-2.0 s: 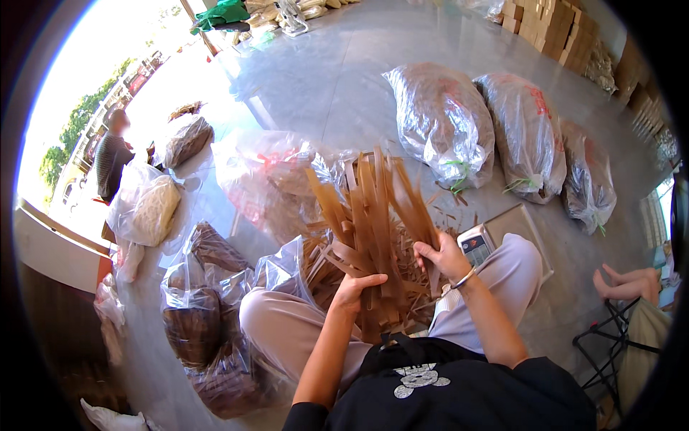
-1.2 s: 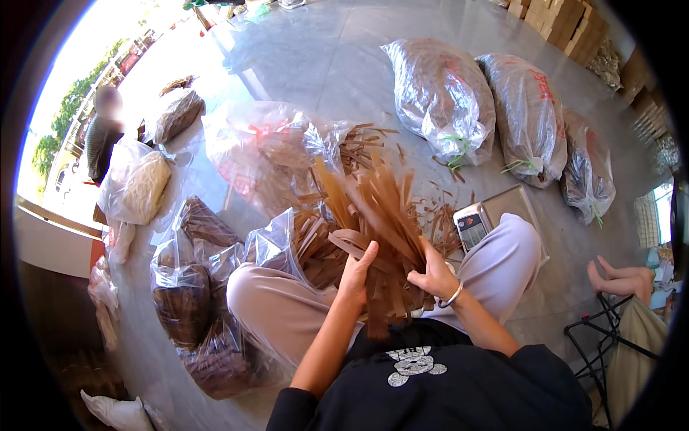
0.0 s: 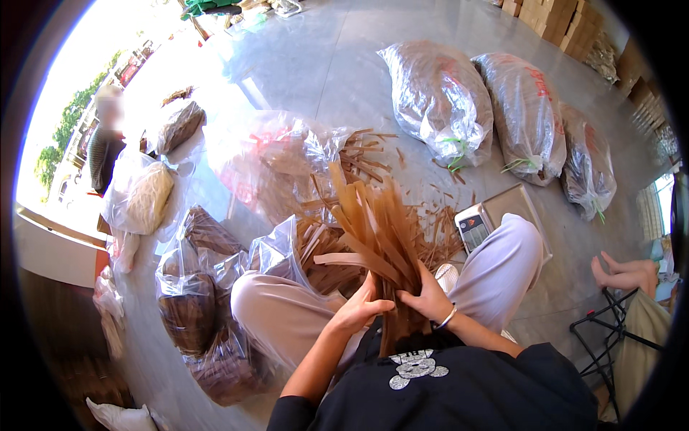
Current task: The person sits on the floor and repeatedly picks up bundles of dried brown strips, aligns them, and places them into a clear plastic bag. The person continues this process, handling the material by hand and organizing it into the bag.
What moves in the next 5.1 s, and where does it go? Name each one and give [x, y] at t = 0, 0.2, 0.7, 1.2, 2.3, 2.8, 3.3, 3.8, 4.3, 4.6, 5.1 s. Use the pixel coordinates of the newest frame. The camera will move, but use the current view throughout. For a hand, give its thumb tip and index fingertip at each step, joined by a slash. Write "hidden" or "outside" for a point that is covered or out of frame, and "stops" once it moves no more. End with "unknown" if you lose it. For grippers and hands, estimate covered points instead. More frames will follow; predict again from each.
thick bundle of dried brown strips: [385, 256] [362, 241] [360, 243] [386, 257] [350, 231] [367, 232] [397, 263] [371, 260] [364, 226] [345, 229] [324, 256]
clear plastic zip bag: [269, 255] [269, 255] [269, 255] [269, 255] [269, 255] [269, 255] [269, 255] [269, 255] [269, 255] [269, 272] [259, 268]
left hand: [394, 291]/[395, 266] [394, 267]/[383, 248] [379, 275]/[380, 249] [398, 318]/[398, 283] [363, 264]/[381, 233] [378, 274]/[384, 247] [404, 292]/[408, 285] [363, 258]/[392, 268] [323, 252]/[311, 246] [277, 262]/[277, 261] [276, 264]/[273, 257]
right hand: [396, 294]/[404, 256] [378, 307]/[388, 248] [379, 305]/[393, 246] [386, 301]/[383, 273] [423, 272]/[413, 264] [429, 267]/[415, 243] [396, 274]/[374, 267] [395, 265]/[376, 244] [372, 240]/[367, 224] [367, 237]/[361, 222] [338, 267]/[339, 259]

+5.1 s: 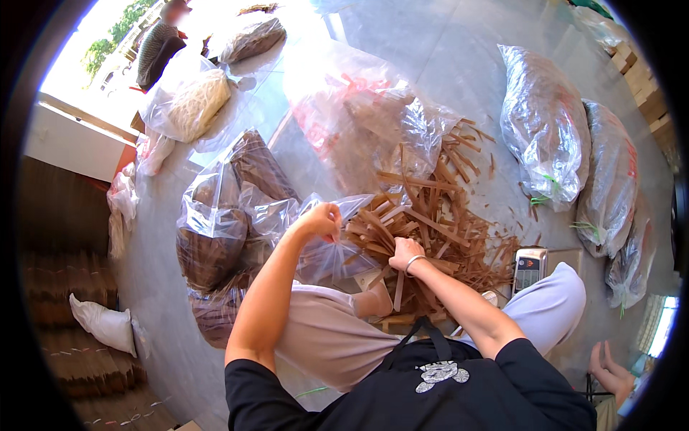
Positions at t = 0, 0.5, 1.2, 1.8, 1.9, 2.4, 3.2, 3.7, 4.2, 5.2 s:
thick bundle of dried brown strips: [379, 232] [372, 230] [369, 228] [356, 247] [358, 243] [374, 234] stops
clear plastic zip bag: [321, 239] [318, 236] [317, 226] [319, 230] [323, 230] [316, 227] [328, 222] stops
left hand: [336, 234]/[335, 226] [340, 239]/[337, 229] [345, 234]/[342, 232] [338, 250]/[340, 248] [337, 246]/[338, 243] [319, 247]/[318, 246] [354, 231]/[349, 233] [370, 222]/[365, 226] [433, 235]/[430, 232] [431, 218]/[429, 223]
right hand: [397, 257]/[399, 247] [387, 256]/[391, 243] [337, 249]/[332, 238] [333, 291]/[316, 272] [329, 276]/[319, 262] [429, 226]/[421, 220] [413, 236]/[410, 226] [432, 242]/[432, 240] [467, 232]/[467, 234] [433, 242]/[435, 231]

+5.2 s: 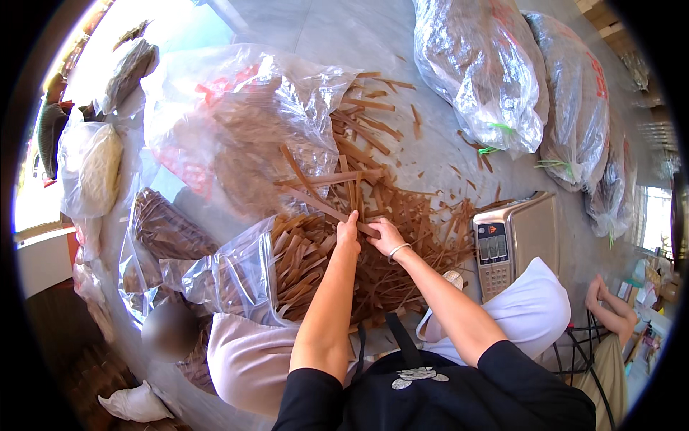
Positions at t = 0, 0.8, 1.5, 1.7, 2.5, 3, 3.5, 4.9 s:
thin bundle of dried brown strips: [342, 213] [359, 271] [372, 287] [365, 293] [374, 316] [398, 324] [410, 315] [426, 292]
left hand: [356, 209]/[358, 214] [377, 263]/[381, 258] [384, 290]/[389, 287] [378, 295]/[383, 290] [395, 338]/[393, 318] [406, 351]/[412, 339] [400, 351]/[415, 342] [382, 346]/[386, 328]
right hand: [367, 239]/[366, 224] [429, 329]/[425, 309] [401, 331]/[401, 320] [398, 340]/[399, 315] [423, 328]/[403, 294] [387, 352]/[380, 324] [402, 341]/[393, 320] [405, 310]/[411, 281]

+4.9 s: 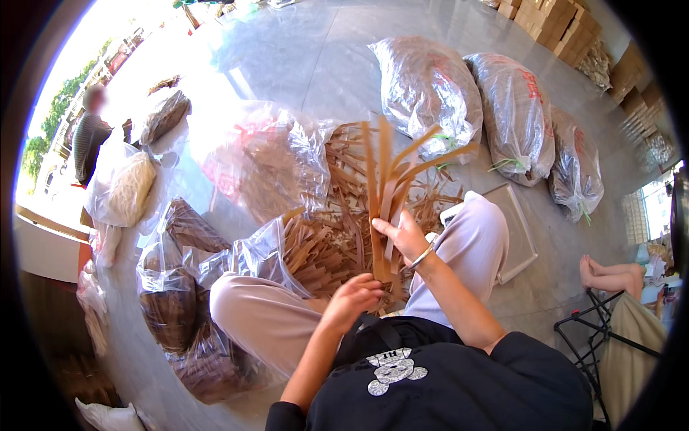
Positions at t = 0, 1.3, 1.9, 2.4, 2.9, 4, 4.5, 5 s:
thin bundle of dried brown strips: [386, 210] [305, 251] [296, 252] [277, 222] [304, 227] [319, 227] [321, 227] [309, 218]
left hand: [366, 284]/[370, 275] [315, 241]/[317, 234] [318, 253]/[315, 249] [296, 219]/[295, 212] [321, 220]/[320, 220] [332, 219]/[334, 218] [339, 224]/[337, 221] [321, 211]/[317, 210]
right hand: [374, 223]/[376, 206] [379, 275]/[391, 272] [435, 234]/[425, 229] [342, 162]/[328, 152] [359, 242]/[356, 235] [355, 186]/[351, 179] [346, 210]/[338, 195] [393, 232]/[391, 236]

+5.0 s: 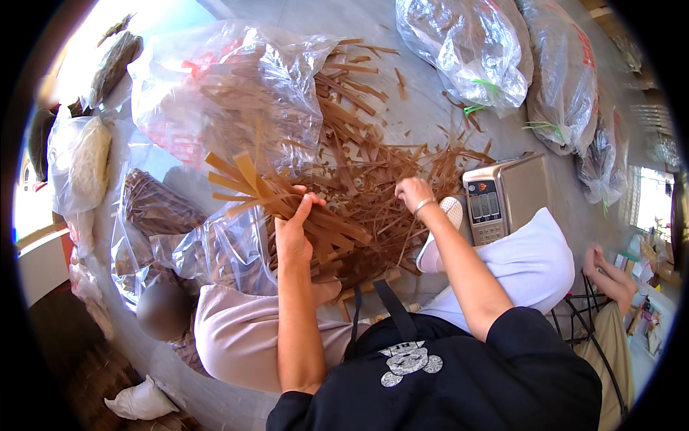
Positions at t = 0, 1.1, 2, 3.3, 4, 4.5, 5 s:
thin bundle of dried brown strips: [293, 209] [277, 205] [263, 209] [263, 215] [263, 212] [259, 223] [266, 214]
left hand: [311, 198]/[304, 192] [297, 191]/[294, 186] [286, 195]/[269, 187] [292, 211]/[280, 199] [285, 221]/[279, 189] [274, 206]/[278, 198] [290, 204]/[281, 198]
right hand: [402, 193]/[399, 197] [327, 186]/[319, 172] [357, 186]/[360, 169] [291, 199]/[294, 196] [349, 187]/[347, 185] [310, 217]/[313, 215] [374, 144]/[368, 129]

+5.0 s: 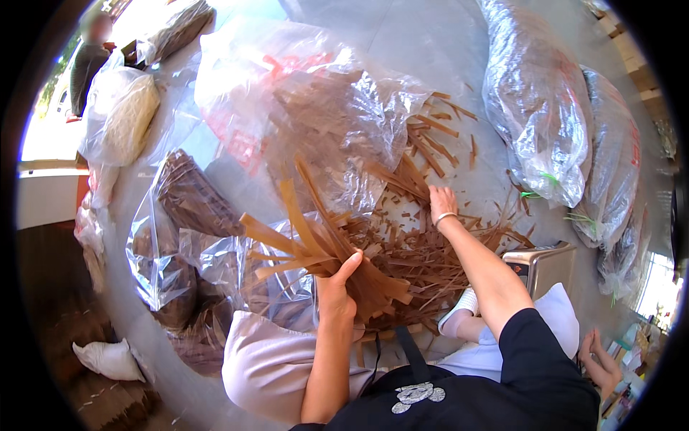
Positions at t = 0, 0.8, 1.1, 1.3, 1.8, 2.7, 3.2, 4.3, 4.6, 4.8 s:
thin bundle of dried brown strips: [332, 259] [386, 324] [396, 325] [391, 278] [335, 270] [300, 276] [304, 264] hidden hidden hidden
clear plastic zip bag: [271, 282] [271, 282] [271, 282] [278, 288] [257, 285] [260, 290] [269, 274] [275, 268] stops
large translucent plastic sack with red print: [312, 110] [312, 110] [312, 110] [312, 110] [312, 110] [312, 110] [312, 110] [312, 123] [313, 122] [334, 107]
left hand: [361, 257]/[350, 246] [410, 325]/[410, 303] [386, 331]/[376, 314] [321, 293]/[304, 287] [269, 277]/[275, 281] [314, 309]/[310, 305] [303, 305]/[299, 299] [225, 141]/[212, 163] [236, 125]/[239, 120] [257, 80]/[262, 62]
right hand: [432, 203]/[430, 186] [409, 326]/[378, 324] [410, 302]/[402, 301] [424, 273]/[416, 268] [358, 288]/[356, 277] [315, 280]/[316, 275] [295, 298]/[288, 291] [454, 204]/[449, 205] [460, 238]/[459, 241] [479, 221]/[476, 224]

